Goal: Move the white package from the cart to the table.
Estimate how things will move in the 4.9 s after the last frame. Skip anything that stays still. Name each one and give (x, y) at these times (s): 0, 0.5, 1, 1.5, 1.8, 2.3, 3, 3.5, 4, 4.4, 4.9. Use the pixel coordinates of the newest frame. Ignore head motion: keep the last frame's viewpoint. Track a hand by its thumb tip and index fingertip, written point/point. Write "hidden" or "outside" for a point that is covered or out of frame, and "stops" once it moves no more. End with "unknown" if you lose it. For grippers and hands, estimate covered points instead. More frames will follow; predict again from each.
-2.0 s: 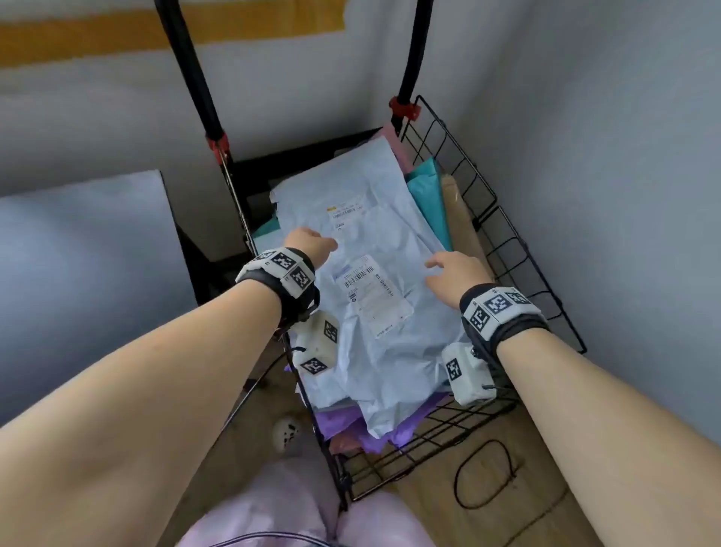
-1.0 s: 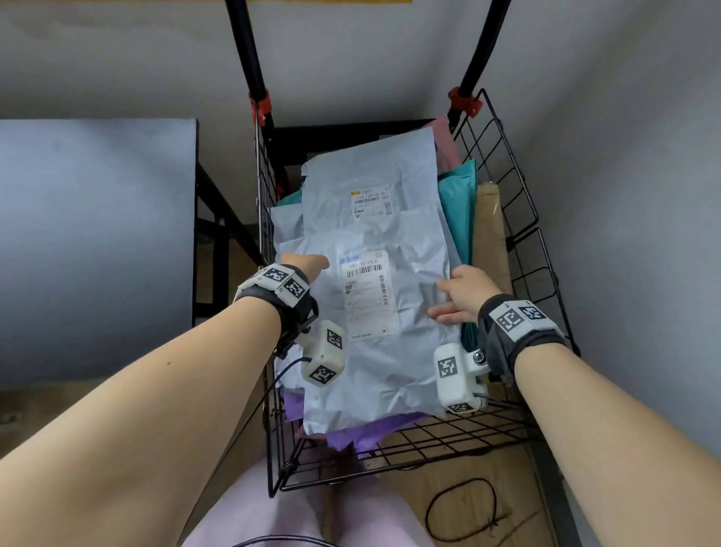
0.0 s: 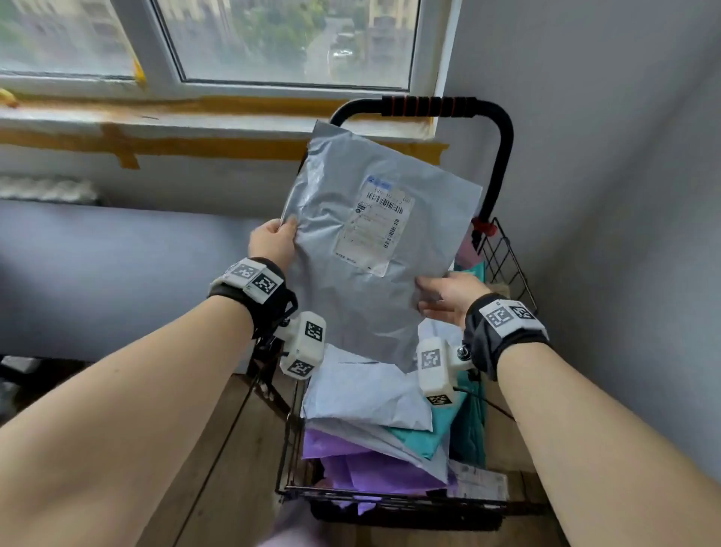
white package with blue-marked label: (377, 242) (191, 198) outside outside outside outside outside outside stops
left hand: (294, 218)/(294, 234) (106, 225)/(102, 220) outside outside outside outside outside outside (28, 220)/(64, 210) (129, 300)/(166, 285) (300, 334)/(324, 311)
right hand: (414, 279)/(419, 281) (276, 243)/(277, 233) (41, 266)/(24, 263) outside outside/(9, 202) (14, 239)/(2, 237) (15, 246)/(24, 245) (8, 212)/(37, 200) (71, 253)/(108, 236) (175, 361)/(215, 332) (338, 396)/(350, 370)

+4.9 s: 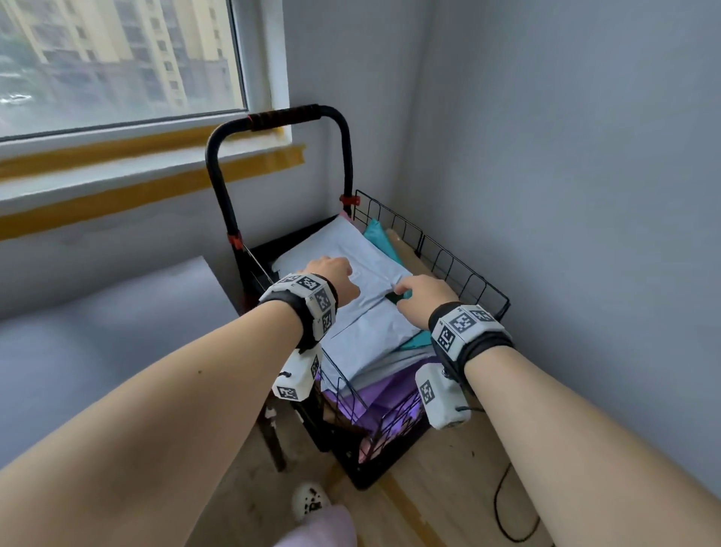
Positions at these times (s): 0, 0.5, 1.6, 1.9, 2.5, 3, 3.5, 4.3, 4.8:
white package with yellow-marked label: (344, 262) (344, 262) (338, 262) (340, 253) (353, 209) (321, 212) (197, 260) outside outside
left hand: (352, 286)/(348, 268) (337, 237)/(330, 235) (307, 270)/(301, 282) (300, 264)/(302, 264) (297, 219)/(287, 210) (268, 232)/(271, 234) (105, 302)/(102, 318) outside outside
right hand: (407, 300)/(394, 289) (390, 245)/(382, 246) (363, 261)/(359, 237) (372, 252)/(364, 236) (365, 216)/(379, 224) (334, 233)/(337, 229) (234, 268)/(238, 260) outside outside

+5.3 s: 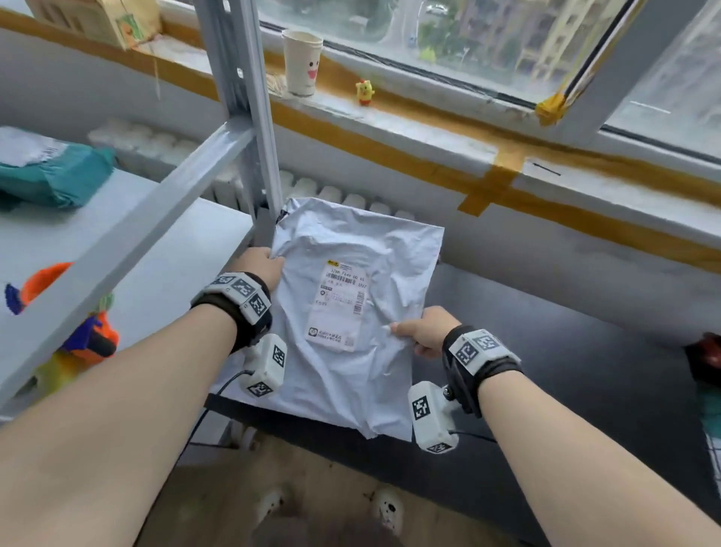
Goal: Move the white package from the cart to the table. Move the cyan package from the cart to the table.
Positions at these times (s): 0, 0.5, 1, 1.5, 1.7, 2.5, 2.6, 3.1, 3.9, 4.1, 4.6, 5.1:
white package with yellow-marked label: (347, 314) (339, 317) (332, 324) stops
left hand: (277, 258)/(273, 274) (294, 260)/(296, 264) (328, 277)/(328, 233) (335, 354)/(356, 284) (336, 355)/(351, 282) (554, 346)/(562, 303) (615, 382)/(626, 335) outside outside outside outside outside
right hand: (389, 328)/(406, 332) (407, 348)/(416, 345) (384, 322)/(421, 267) (341, 361)/(372, 300) (342, 359)/(370, 302) (568, 387)/(579, 359) (634, 426)/(641, 390) outside outside outside outside outside

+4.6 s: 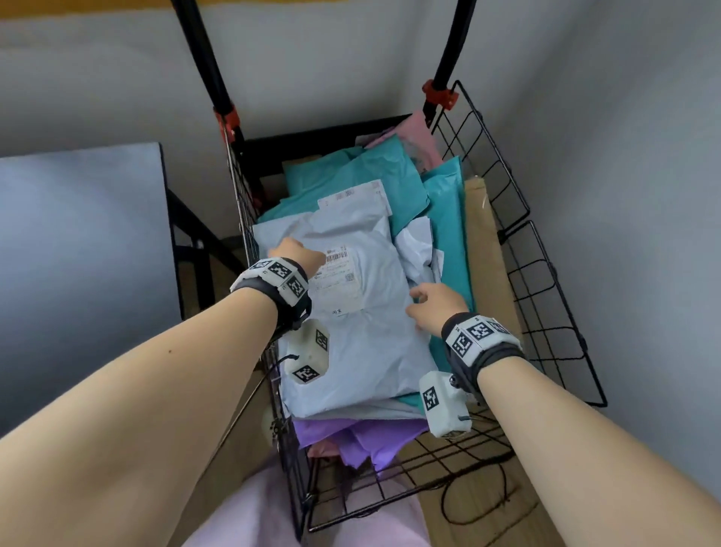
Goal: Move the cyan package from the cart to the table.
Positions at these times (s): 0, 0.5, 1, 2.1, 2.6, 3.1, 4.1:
white package with black barcode label: (344, 310) (343, 304) (372, 240) outside hidden hidden outside
left hand: (321, 258)/(319, 253) (313, 283)/(287, 280) (320, 245)/(285, 249) outside unknown
right hand: (413, 312)/(413, 304) (392, 299)/(397, 295) (447, 244)/(438, 239) (215, 177)/(197, 177) outside unknown

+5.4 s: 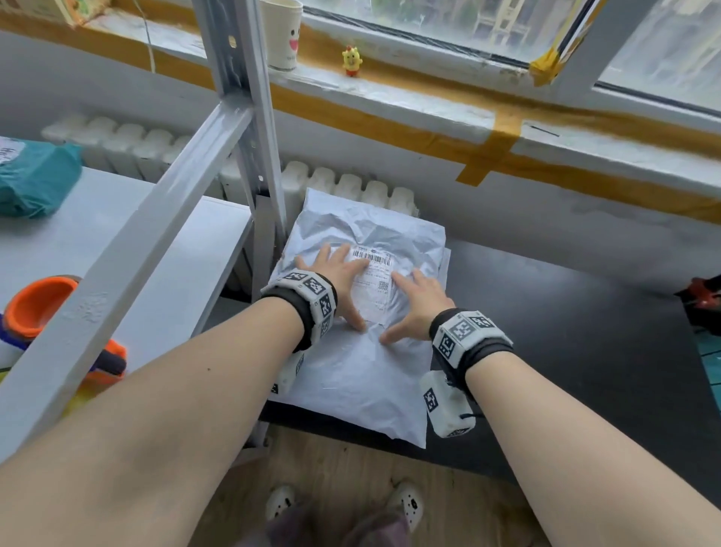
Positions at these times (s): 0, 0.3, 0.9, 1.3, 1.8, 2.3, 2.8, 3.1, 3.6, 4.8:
left hand: (364, 329)/(366, 258) (361, 333)/(363, 259) (403, 280)/(399, 243) (573, 288)/(580, 262) outside outside outside outside outside outside
right hand: (380, 340)/(394, 269) (377, 343)/(391, 274) (435, 307)/(439, 283) (588, 347)/(580, 320) outside outside outside outside outside outside

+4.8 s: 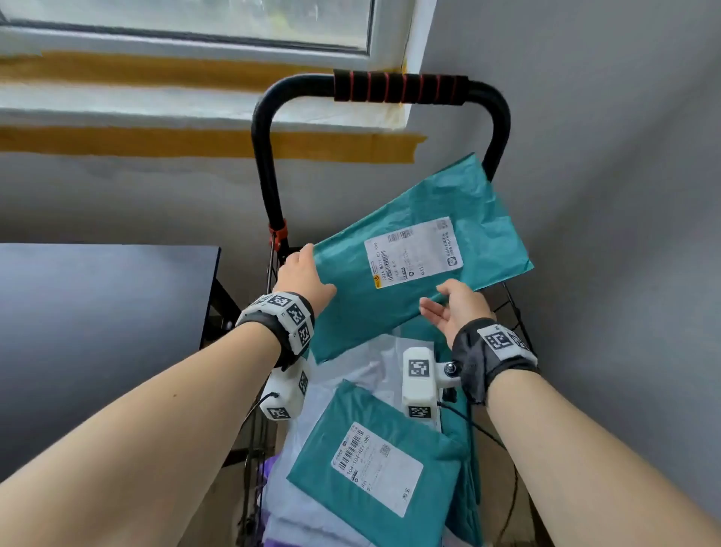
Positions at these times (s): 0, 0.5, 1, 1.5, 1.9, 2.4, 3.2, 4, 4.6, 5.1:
long cyan package: (408, 257) (415, 255) (297, 326) outside hidden hidden outside outside hidden hidden
left hand: (328, 284)/(310, 245) (305, 270)/(298, 273) (209, 251)/(210, 249) outside outside outside outside outside outside outside
right hand: (438, 290)/(439, 286) (441, 290)/(436, 282) (384, 269)/(393, 221) outside outside outside outside outside outside outside

